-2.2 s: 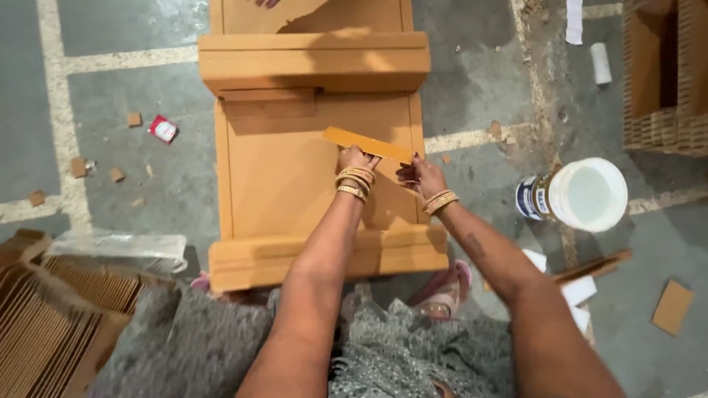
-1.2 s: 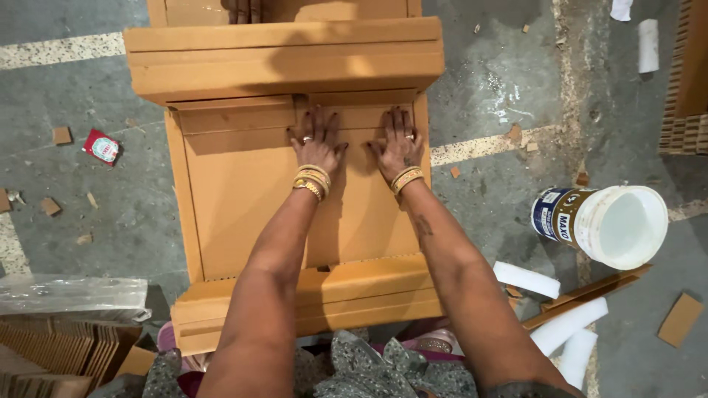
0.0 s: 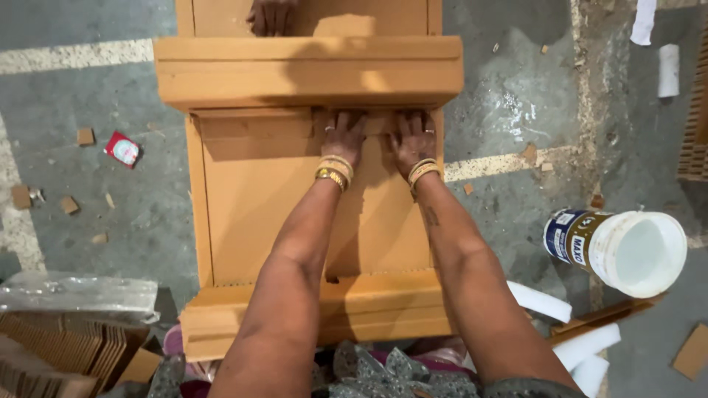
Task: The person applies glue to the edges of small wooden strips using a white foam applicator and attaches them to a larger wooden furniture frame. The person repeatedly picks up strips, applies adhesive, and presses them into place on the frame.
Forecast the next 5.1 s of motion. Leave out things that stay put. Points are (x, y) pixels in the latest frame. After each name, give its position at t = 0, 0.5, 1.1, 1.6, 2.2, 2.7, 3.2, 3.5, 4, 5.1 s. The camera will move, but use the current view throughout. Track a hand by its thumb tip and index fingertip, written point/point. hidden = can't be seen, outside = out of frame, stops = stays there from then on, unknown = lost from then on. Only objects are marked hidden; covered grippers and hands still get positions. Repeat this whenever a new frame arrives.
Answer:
folded brown cardboard strip: (377, 122) (376, 123) (368, 126) (367, 126) (398, 104) stops
folded brown cardboard strip: hidden hidden hidden hidden hidden (157, 358) outside outside outside hidden
left hand: (363, 138)/(364, 118) (360, 136)/(364, 118) (360, 140)/(357, 117) (355, 137)/(342, 122) outside (126, 374)/(148, 380) outside outside outside/(580, 381) (281, 271)/(273, 230)
right hand: (385, 136)/(400, 112) (391, 127)/(394, 116) (382, 141)/(388, 114) (383, 143)/(393, 115) (374, 191)/(373, 188) (364, 202)/(369, 200) (396, 232)/(399, 213) outside/(343, 339) outside/(625, 375) (449, 345)/(461, 332)

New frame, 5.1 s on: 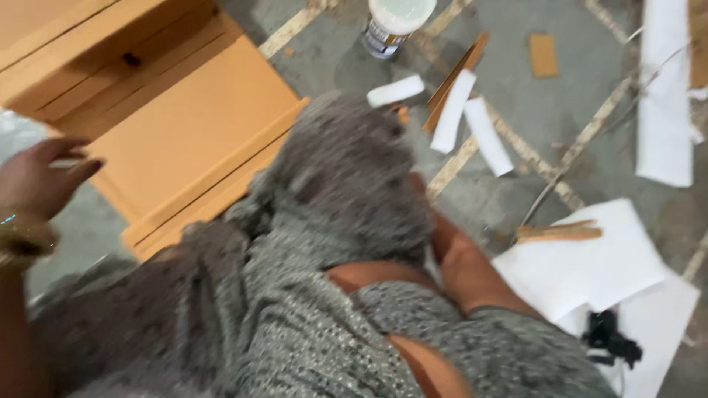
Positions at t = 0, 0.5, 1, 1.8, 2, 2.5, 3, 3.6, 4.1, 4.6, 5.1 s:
folded brown cardboard strip: hidden hidden hidden hidden hidden hidden hidden hidden (372, 73) (306, 87) (307, 93)
left hand: (99, 161)/(83, 143) (155, 202)/(150, 182) (98, 248)/(94, 238) (59, 222)/(40, 201) (21, 235)/(5, 218) (82, 230)/(71, 214) (121, 209)/(111, 192) (239, 142)/(234, 125) (323, 115)/(329, 116) (295, 117)/(304, 117) (300, 131)/(301, 123)
right hand: (379, 205)/(387, 192) (371, 205)/(378, 191) (371, 170)/(375, 155) (400, 237)/(404, 223) (405, 242)/(408, 230) (384, 199)/(386, 187) (396, 200)/(400, 192) (398, 206)/(401, 197) (382, 95)/(375, 84) (357, 95)/(349, 98) (405, 108)/(413, 121)

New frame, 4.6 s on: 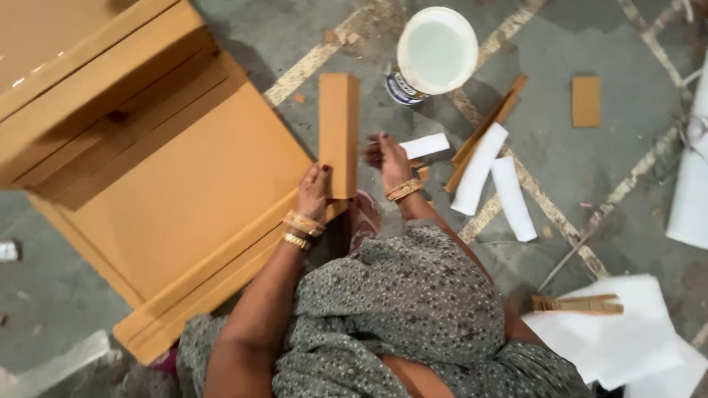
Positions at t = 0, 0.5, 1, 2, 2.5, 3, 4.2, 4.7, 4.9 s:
folded brown cardboard strip: (338, 135) (338, 140) (365, 143) (373, 115) (402, 102) (396, 98) (381, 97) (358, 113) (360, 114)
white foam applicator: (423, 146) (423, 146) (416, 157) (487, 67) (502, 64) (437, 83) (434, 86) (423, 103) (416, 108)
left hand: (327, 167)/(336, 165) (331, 179)/(331, 170) (321, 169)/(322, 173) (333, 143)/(337, 151) (363, 125)/(366, 132) (369, 126)/(375, 129) (364, 123)/(367, 118) (366, 142)/(364, 106) (354, 144)/(357, 109)
right hand: (390, 138)/(380, 139) (435, 142)/(443, 154) (421, 156)/(436, 152) (508, 64)/(511, 71) (526, 62)/(527, 66) (443, 86)/(473, 62) (422, 93)/(432, 82) (413, 110)/(417, 101) (409, 114)/(414, 103)

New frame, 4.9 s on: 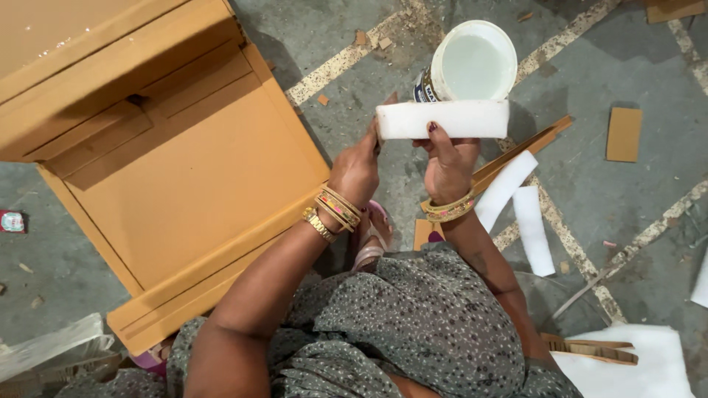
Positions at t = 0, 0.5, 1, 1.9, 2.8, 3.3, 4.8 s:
folded brown cardboard strip: (379, 119) (375, 109) (371, 110) (374, 127) (376, 105) (374, 108) (332, 105)
white foam applicator: (442, 119) (430, 129) (447, 108) (411, 136) (411, 165) (428, 117) (378, 175)
left hand: (370, 151)/(377, 113) (353, 138)/(355, 124) (352, 141)/(348, 121) (330, 124)/(354, 123) (333, 132)/(345, 129) (341, 149)/(351, 152) (307, 155)/(315, 151)
right hand: (434, 126)/(440, 114) (422, 130)/(435, 117) (430, 114)/(445, 103) (397, 144)/(405, 122) (400, 171)/(399, 156) (427, 113)/(441, 98) (368, 173)/(368, 158)

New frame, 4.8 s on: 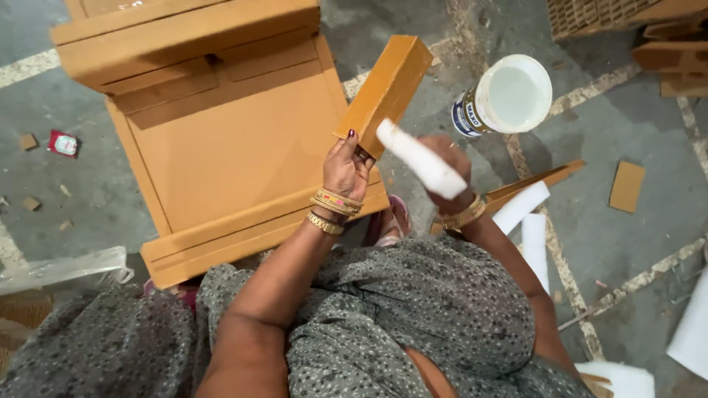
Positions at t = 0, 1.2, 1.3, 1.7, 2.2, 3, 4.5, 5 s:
folded brown cardboard strip: (385, 96) (371, 104) (376, 106) (390, 115) (376, 140) (375, 128) (335, 138) (312, 183)
white foam applicator: (421, 158) (407, 175) (433, 143) (505, 38) (414, 108) (392, 172) (433, 124) (474, 144)
left hand: (352, 136)/(359, 134) (355, 166)/(364, 159) (356, 170)/(366, 162) (362, 178)/(371, 174) (365, 174)/(374, 166) (333, 175)/(356, 157) (285, 174)/(292, 173) (280, 199)/(283, 200)
right hand: (413, 155)/(416, 141) (406, 166)/(401, 147) (431, 132)/(432, 115) (483, 51)/(497, 33) (399, 126)/(402, 109) (390, 186)/(363, 158) (442, 126)/(452, 114) (463, 146)/(475, 136)

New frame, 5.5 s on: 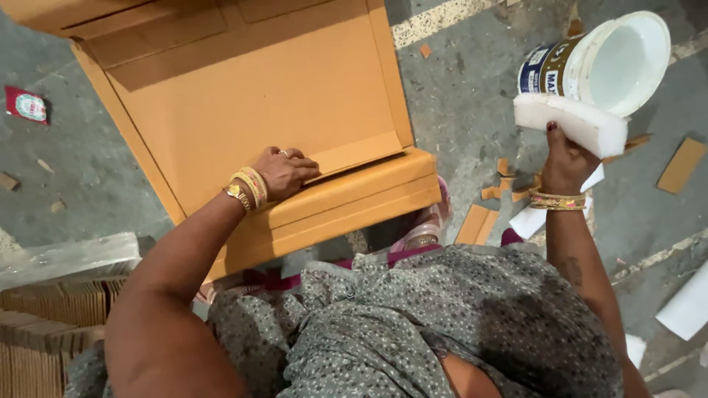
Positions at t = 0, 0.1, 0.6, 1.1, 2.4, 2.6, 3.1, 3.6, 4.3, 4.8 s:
folded brown cardboard strip: (352, 157) (352, 155) (356, 145) (367, 140) (330, 138) stops
folded brown cardboard strip: (477, 226) (477, 226) (477, 226) (477, 226) (464, 224) (469, 220) (501, 119) (541, 96) (564, 167) (524, 210)
white foam applicator: (571, 122) (567, 120) (567, 119) (621, 132) (654, 66) (643, 54) (651, 72) (631, 84) (601, 264) (699, 65)
left hand: (304, 185)/(317, 172) (303, 185)/(321, 167) (363, 162)/(377, 154) (371, 151)/(376, 145) (451, 212)/(460, 203) (453, 215)/(459, 197) (446, 127)/(450, 129) (469, 107)/(469, 115) (454, 186)/(460, 169) (452, 207)/(448, 203)
right hand: (554, 124)/(575, 112) (552, 124)/(574, 112) (549, 126)/(578, 111) (602, 129)/(642, 124) (639, 74)/(655, 65) (630, 62)/(658, 46) (654, 75)/(643, 74) (620, 92)/(631, 81) (593, 250)/(625, 242) (651, 93)/(647, 82)

